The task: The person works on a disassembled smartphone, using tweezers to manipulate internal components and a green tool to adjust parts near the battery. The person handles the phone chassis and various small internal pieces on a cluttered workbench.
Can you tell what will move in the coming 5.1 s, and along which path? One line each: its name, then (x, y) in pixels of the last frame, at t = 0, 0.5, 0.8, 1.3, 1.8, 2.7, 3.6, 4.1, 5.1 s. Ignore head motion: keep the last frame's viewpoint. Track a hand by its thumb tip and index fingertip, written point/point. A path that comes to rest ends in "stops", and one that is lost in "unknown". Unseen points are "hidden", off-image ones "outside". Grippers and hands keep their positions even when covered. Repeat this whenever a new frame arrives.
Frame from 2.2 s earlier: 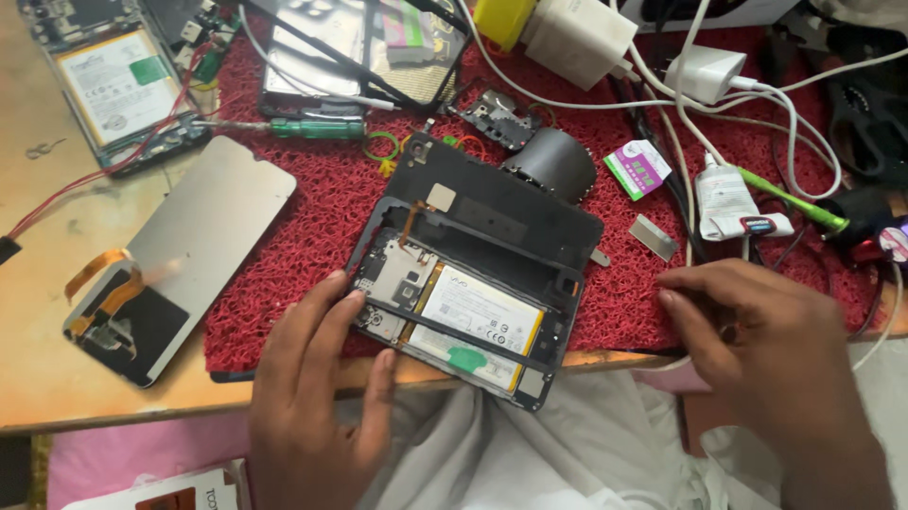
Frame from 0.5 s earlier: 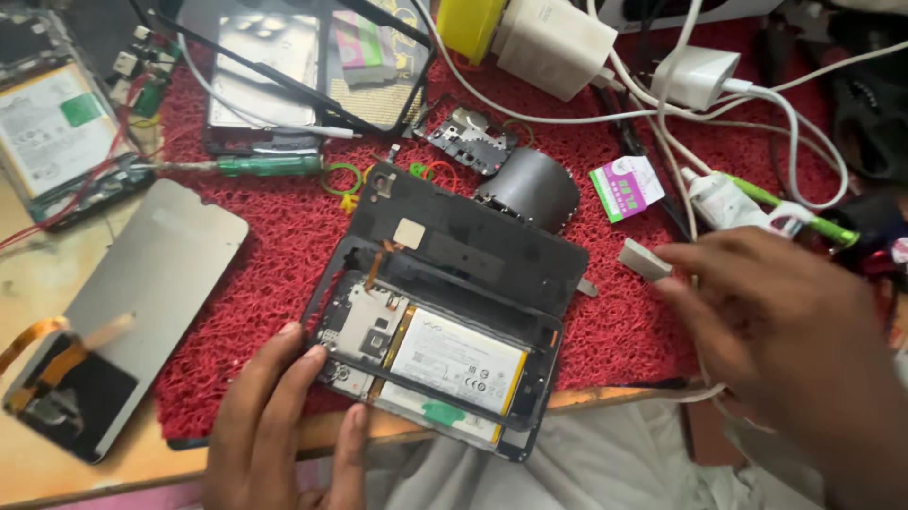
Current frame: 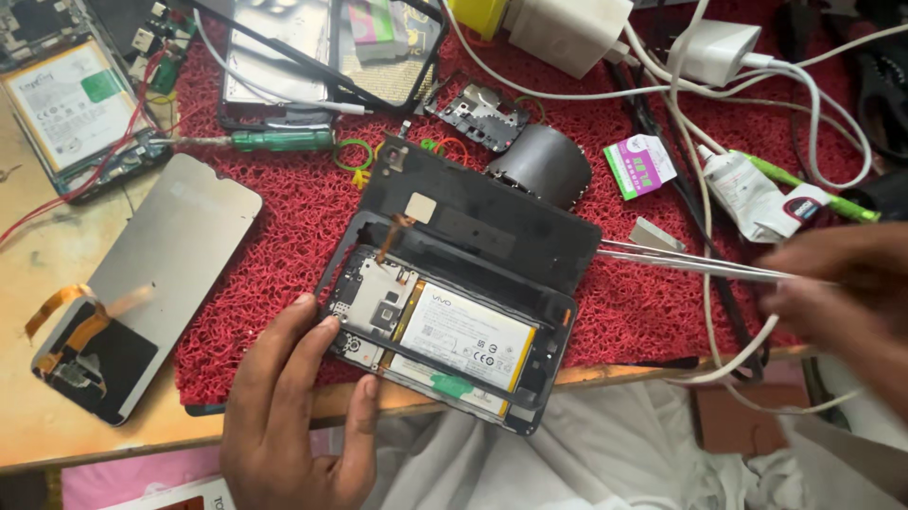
metal tweezers: (717, 266) (793, 264) (752, 301) (733, 305) (753, 335) (746, 320) (743, 294) (759, 302) (754, 337)
left hand: (365, 379)/(325, 323) (368, 380)/(331, 328) (370, 384)/(329, 334) (372, 384)/(332, 336) (370, 387)/(333, 336) (370, 387)/(336, 336) (373, 384)/(339, 333) (373, 390)/(339, 338) (373, 399)/(339, 346)
right hand: (748, 280)/(736, 260) (729, 280)/(715, 251) (715, 310)/(706, 278) (695, 316)/(686, 277) (682, 322)/(682, 288) (679, 313)/(678, 284) (701, 305)/(694, 279) (737, 302)/(736, 283) (692, 323)/(688, 301)

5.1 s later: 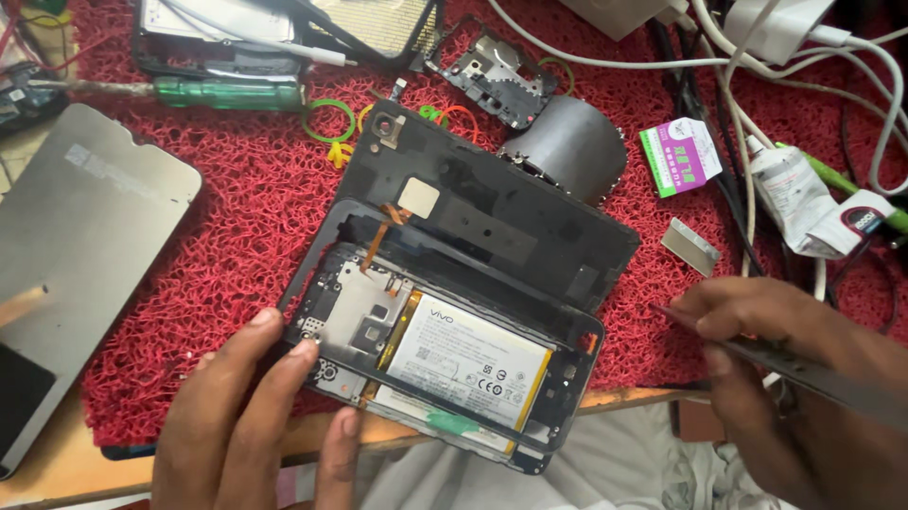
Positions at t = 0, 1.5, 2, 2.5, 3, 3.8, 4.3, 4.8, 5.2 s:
metal tweezers: (794, 366) (789, 311) (794, 312) (799, 350) (807, 357) (819, 358) (795, 352) (790, 355) (791, 374)
right hand: (722, 342)/(723, 318) (729, 325)/(747, 282) (738, 326)/(756, 282) (738, 340)/(759, 303) (742, 344)/(766, 314) (755, 347)/(786, 322) (744, 345)/(762, 308) (729, 348)/(759, 314) (714, 353)/(743, 319)

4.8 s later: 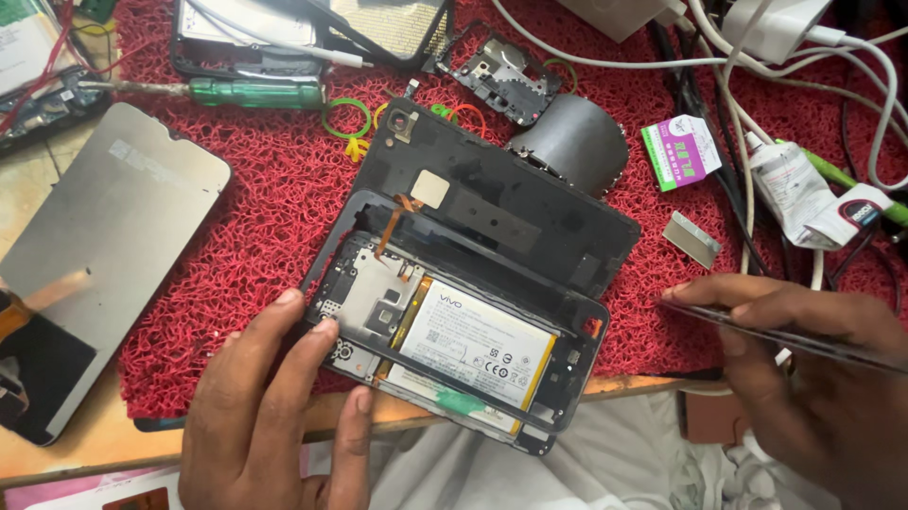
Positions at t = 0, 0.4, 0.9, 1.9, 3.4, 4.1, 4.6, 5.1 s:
metal tweezers: (794, 339) (796, 355) (794, 376) (799, 331) (813, 394) (809, 364) (818, 358) (830, 314)
left hand: (358, 391)/(323, 328) (357, 393)/(322, 330) (358, 392)/(325, 331) (362, 392)/(328, 329) (365, 399)/(331, 342) (363, 396)/(329, 351) (359, 399)/(324, 351) (356, 392)/(318, 339)
right hand: (733, 334)/(762, 299) (719, 339)/(746, 304) (700, 347)/(733, 313) (697, 319)/(711, 288) (751, 346)/(777, 344) (730, 336)/(749, 329) (734, 333)/(729, 320) (801, 325)/(806, 305)

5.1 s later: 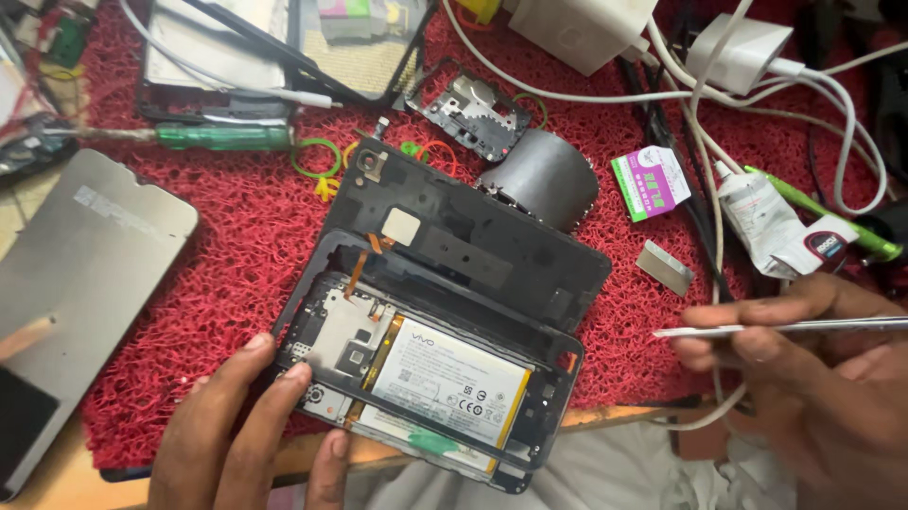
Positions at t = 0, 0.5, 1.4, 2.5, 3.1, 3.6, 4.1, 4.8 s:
metal tweezers: (794, 327) (744, 371) (657, 409) (635, 259) stops
lime green precision screwdriver: (833, 220) (833, 220) (833, 220) (833, 220) (833, 220) (863, 238) (797, 327) (677, 488)
tiny screw: (657, 333) hidden hidden (458, 495) hidden hidden hidden outside
left hand: (334, 426)/(293, 375) (359, 439)/(305, 394) outside outside outside outside outside outside
right hand: (763, 340)/(767, 321) (766, 374)/(732, 349) (646, 410)/(619, 389) (503, 482)/(502, 472) (702, 369)/(708, 334) (868, 264)/(888, 236) (705, 438)/(694, 393) (687, 486)/(670, 435)

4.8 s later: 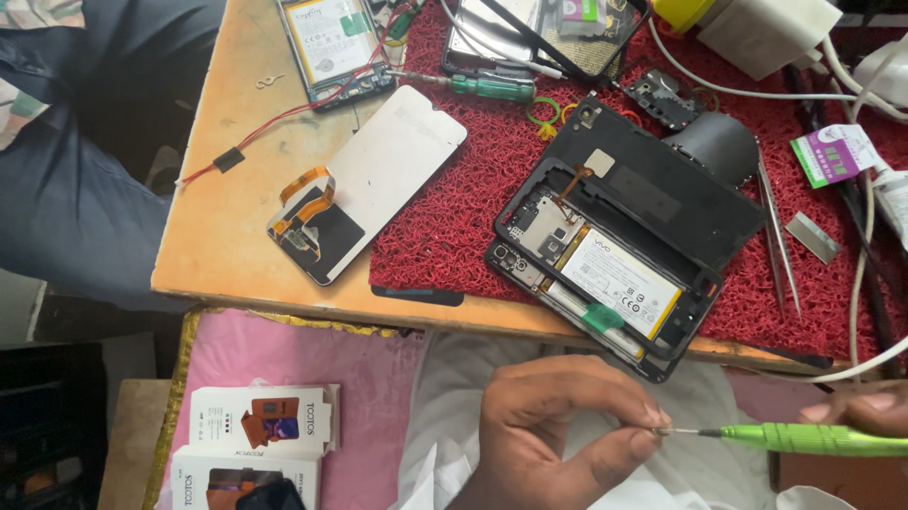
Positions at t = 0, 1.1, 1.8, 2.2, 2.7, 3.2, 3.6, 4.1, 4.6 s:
lime green precision screwdriver: (809, 439) (797, 439) (644, 270) (635, 267) (636, 268) (638, 270) (630, 271) (628, 274) (598, 279)
tiny screw: (663, 431) (655, 418) (559, 290) (561, 286) (562, 288) (564, 284) (560, 285) (560, 286) (546, 283)
left hand: (650, 440)/(644, 424) (634, 428)/(632, 403) (530, 317)/(508, 268) (528, 308)/(516, 267) (525, 311)/(512, 268) stops
right hand: (820, 426)/(805, 389) (820, 432)/(803, 392) (661, 276)/(660, 257) (648, 272)/(650, 252) (642, 270)/(646, 258) (653, 280)/(654, 259) (650, 279)/(654, 255) (635, 283)/(644, 261) (606, 286)/(614, 243)

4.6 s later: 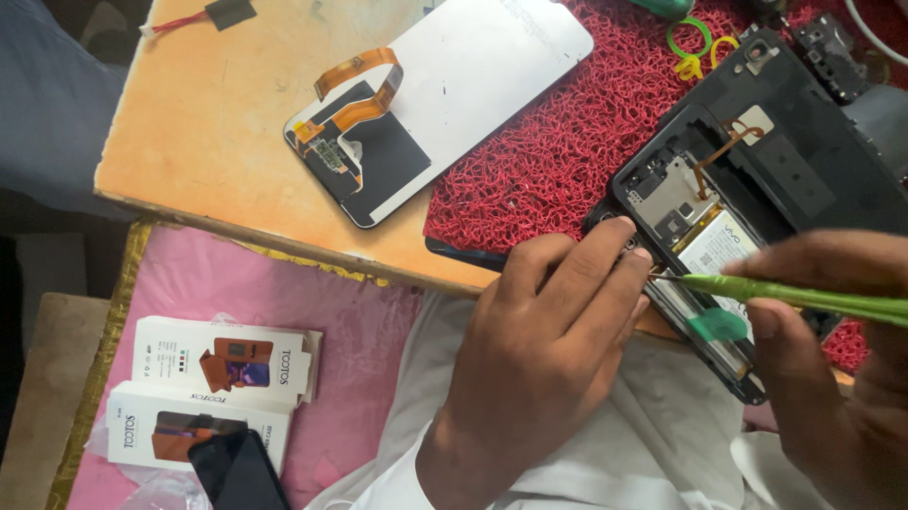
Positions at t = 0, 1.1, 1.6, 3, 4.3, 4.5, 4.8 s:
lime green precision screwdriver: (794, 295) (780, 281) (783, 246) (803, 245) (817, 249) (774, 229) (763, 262)
left hand: (635, 309)/(634, 260) (639, 303)/(633, 248) (640, 299)/(628, 249) (625, 317)/(641, 244) (616, 324)/(633, 240) stops
right hand: (752, 297)/(771, 243) (704, 282)/(747, 235) (693, 257)/(743, 227) (719, 270)/(714, 223) (710, 266)/(784, 238) (726, 252)/(778, 211) (717, 268)/(832, 235)

